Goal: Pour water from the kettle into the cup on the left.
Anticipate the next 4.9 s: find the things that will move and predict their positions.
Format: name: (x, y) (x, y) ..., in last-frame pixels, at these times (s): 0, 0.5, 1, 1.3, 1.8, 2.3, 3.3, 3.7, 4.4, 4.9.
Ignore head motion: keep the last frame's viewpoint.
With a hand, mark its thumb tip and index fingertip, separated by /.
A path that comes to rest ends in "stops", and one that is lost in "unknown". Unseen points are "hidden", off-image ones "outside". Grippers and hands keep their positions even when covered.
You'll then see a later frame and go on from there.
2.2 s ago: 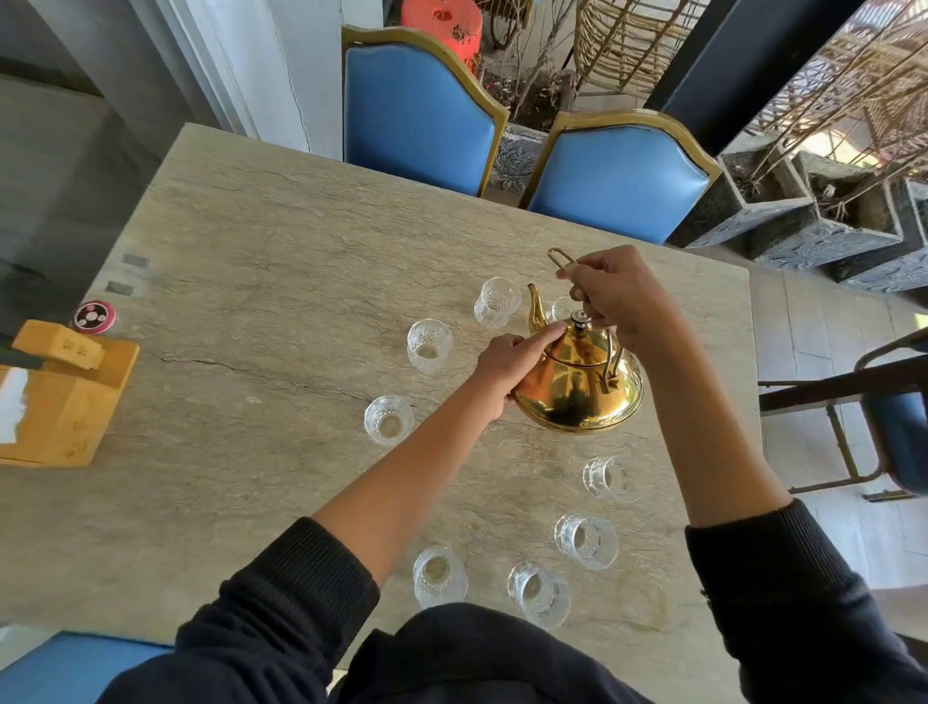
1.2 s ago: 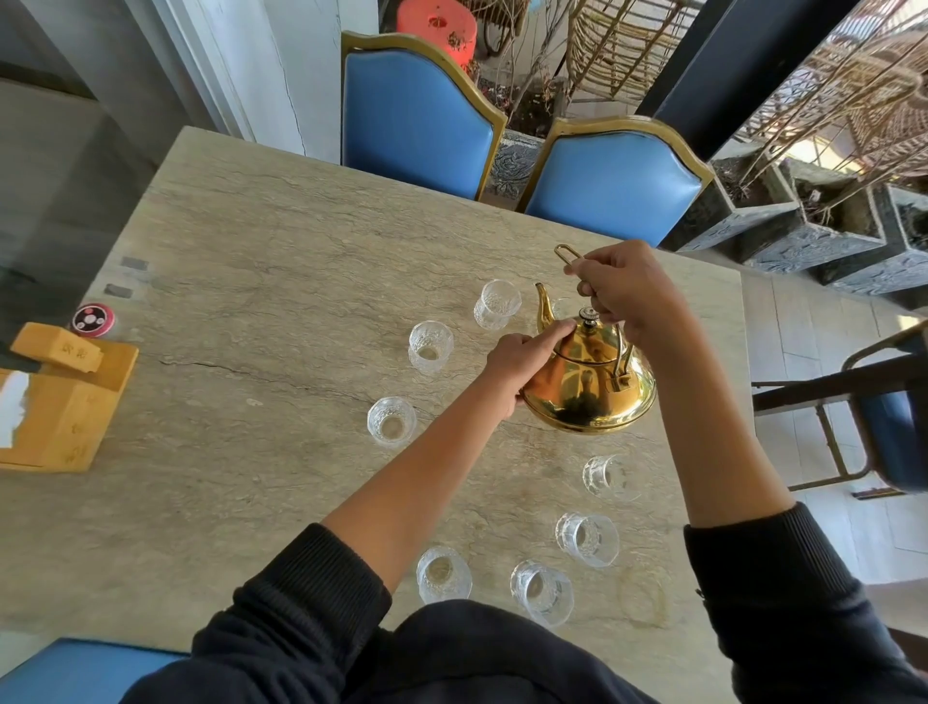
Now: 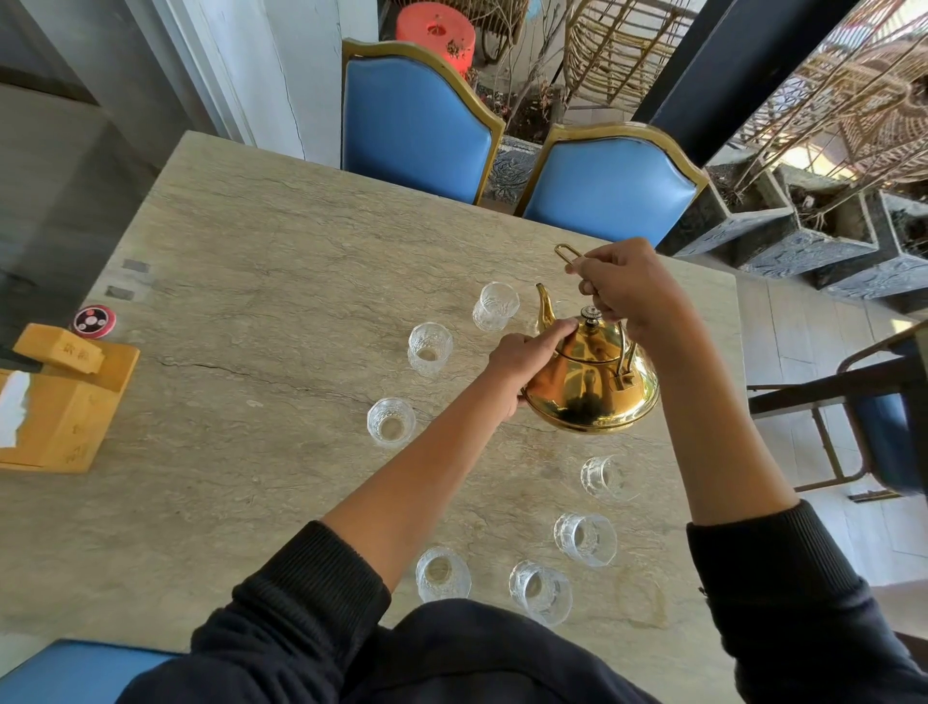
gold metal kettle: (590, 375) (592, 373) (590, 372) (591, 372) (591, 372) (591, 370) (564, 374) (529, 414) (525, 425) (529, 432)
left hand: (574, 318)/(551, 353) (574, 317)/(552, 349) (574, 317)/(552, 351) (573, 317)/(552, 353) (574, 317)/(553, 352) (573, 315)/(552, 350) (560, 314)/(530, 345) (512, 356)/(493, 384) (500, 369)/(491, 403) (502, 373)/(493, 407)
right hand: (579, 266)/(569, 276) (579, 263)/(571, 274) (576, 263)/(569, 276) (576, 265)/(569, 277) (577, 263)/(570, 275) (574, 261)/(567, 274) (565, 268)/(550, 275) (504, 305)/(497, 312) (484, 317)/(484, 322) (487, 325)/(486, 329)

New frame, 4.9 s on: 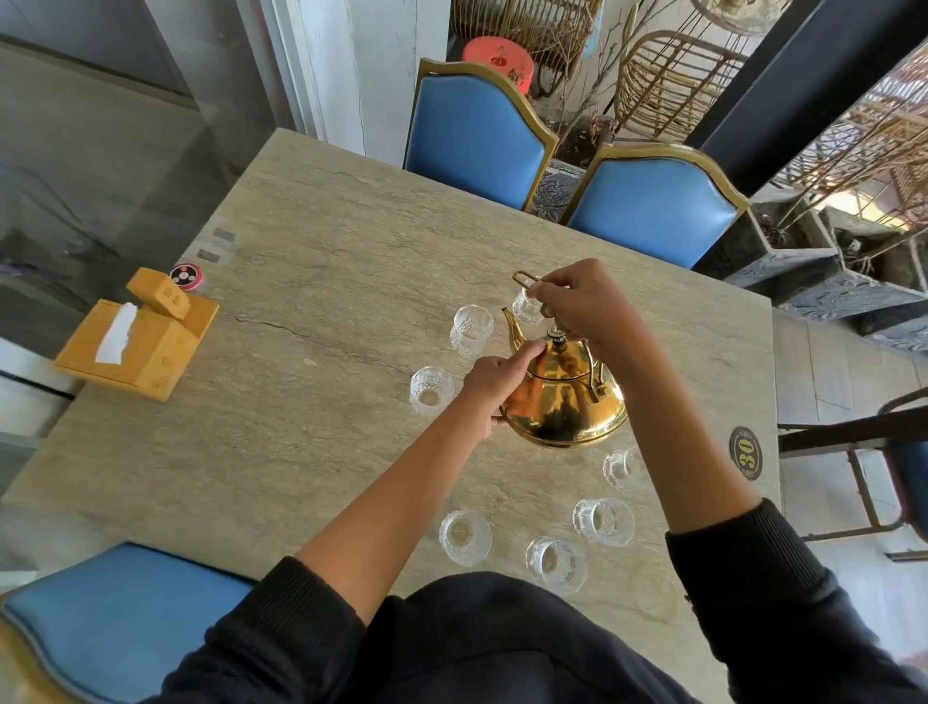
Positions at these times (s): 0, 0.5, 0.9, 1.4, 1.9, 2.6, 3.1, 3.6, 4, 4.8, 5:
gold metal kettle: (563, 393) (564, 394) (566, 391) (565, 388) (566, 389) (565, 389) (566, 389) (565, 388) (563, 387) (540, 409) (535, 436)
left hand: (543, 340)/(530, 376) (545, 340)/(531, 376) (547, 339)/(533, 375) (547, 336)/(532, 371) (548, 336)/(533, 370) (547, 336)/(532, 369) (547, 336)/(531, 369) (547, 333)/(528, 366) (545, 335)/(531, 368) (521, 357)/(497, 375) (512, 383)/(490, 399)
right hand: (536, 288)/(534, 296) (537, 288)/(533, 300) (539, 285)/(534, 295) (540, 282)/(535, 292) (541, 284)/(536, 291) (539, 281)/(533, 290) (540, 279)/(533, 290) (537, 279)/(532, 289) (538, 281)/(532, 291) (524, 306)/(515, 314) (512, 333)/(502, 338)

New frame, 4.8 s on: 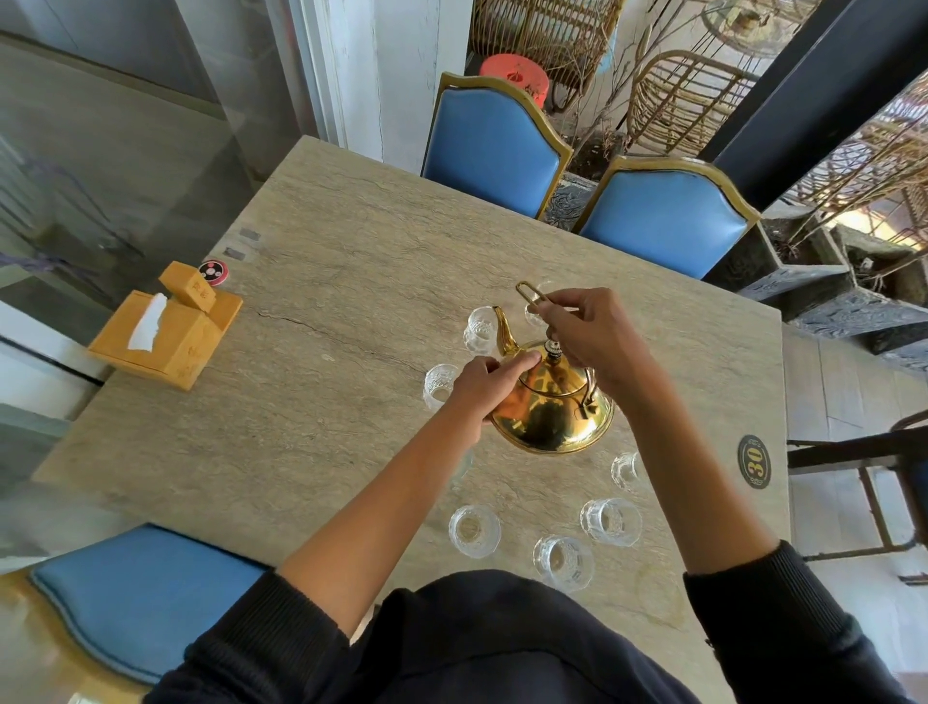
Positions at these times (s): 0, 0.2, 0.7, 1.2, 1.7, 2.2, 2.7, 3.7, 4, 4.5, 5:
gold metal kettle: (552, 402) (547, 427) (544, 456) (542, 465) (544, 469) (548, 476) (550, 480) (544, 474) stops
left hand: (535, 352)/(511, 371) (526, 377)/(503, 394) (519, 404)/(509, 428) (515, 412)/(509, 440) (518, 415)/(510, 443) stops
right hand: (541, 301)/(532, 308) (529, 325)/(519, 331) (501, 353)/(496, 360) (499, 363)/(496, 374) (500, 365)/(495, 375) (504, 369)/(501, 382) (506, 373)/(505, 384) (501, 367)/(497, 378) stops

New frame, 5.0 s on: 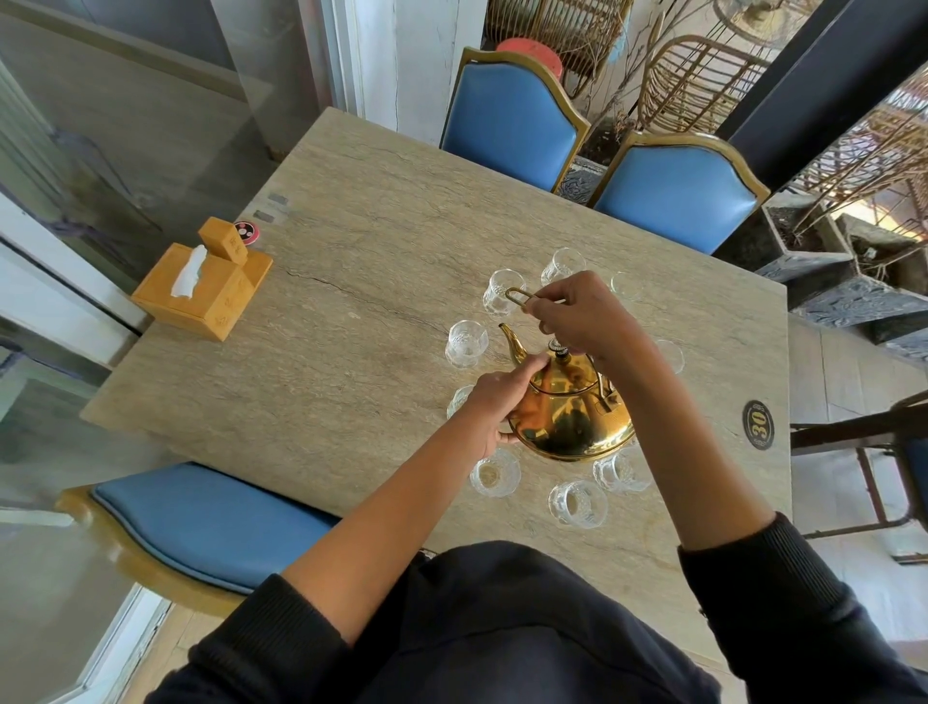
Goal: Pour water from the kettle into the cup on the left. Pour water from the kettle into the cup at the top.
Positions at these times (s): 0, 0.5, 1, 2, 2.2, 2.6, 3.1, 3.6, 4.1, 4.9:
gold metal kettle: (568, 408) (570, 411) (569, 412) (562, 476) (565, 491) (570, 506) (576, 516) stops
left hand: (547, 356)/(538, 388) (547, 360)/(539, 392) (548, 361)/(538, 392) (542, 421)/(529, 440) (544, 435)/(527, 453) (545, 451)/(530, 471) (552, 458)/(536, 477) (557, 460)/(541, 481) (560, 453)/(545, 478) (557, 452)/(543, 477)
right hand: (534, 300)/(527, 311) (537, 303)/(529, 314) (534, 303)/(529, 314) (539, 366)/(532, 374) (536, 383)/(528, 392) (537, 396)/(528, 405) (543, 403)/(535, 410) stops

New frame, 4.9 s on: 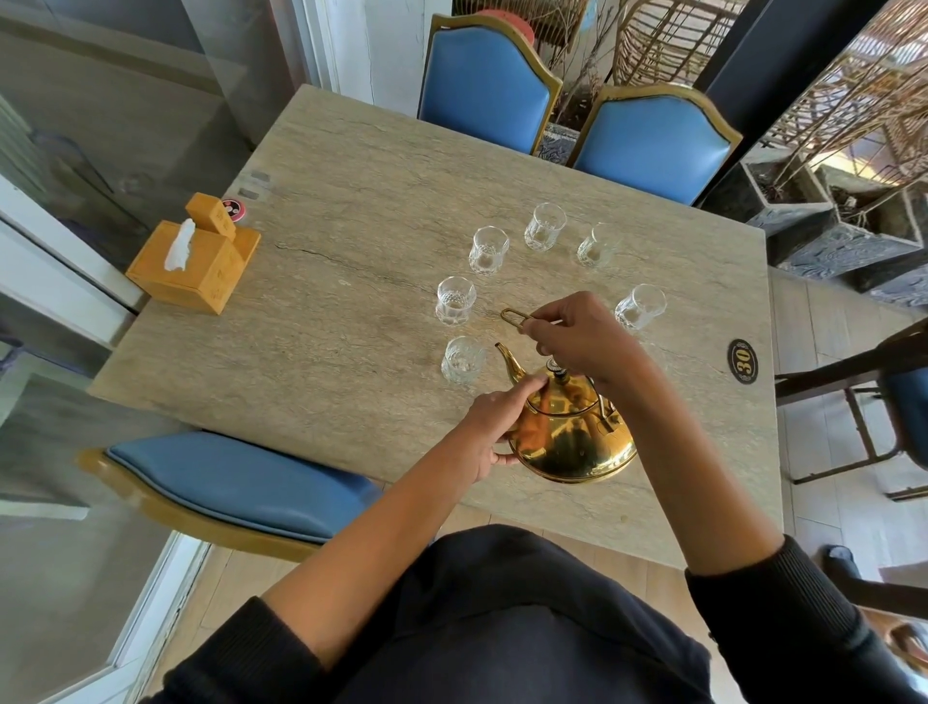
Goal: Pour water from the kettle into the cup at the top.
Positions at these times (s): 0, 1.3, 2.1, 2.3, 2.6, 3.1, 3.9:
gold metal kettle: (570, 427) (565, 421) (566, 420) (567, 420) (565, 419) (561, 421) (573, 477)
left hand: (544, 375)/(534, 406) (539, 372)/(530, 402) (543, 372)/(533, 402) (543, 371)/(535, 402) (541, 371)/(534, 402) (537, 373)/(529, 406) (558, 431)/(532, 444)
right hand: (530, 320)/(524, 332) (525, 314)/(518, 324) (525, 312)/(518, 323) (526, 314)/(519, 323) (524, 315)/(517, 321) (518, 316)/(512, 324) (553, 381)/(541, 387)

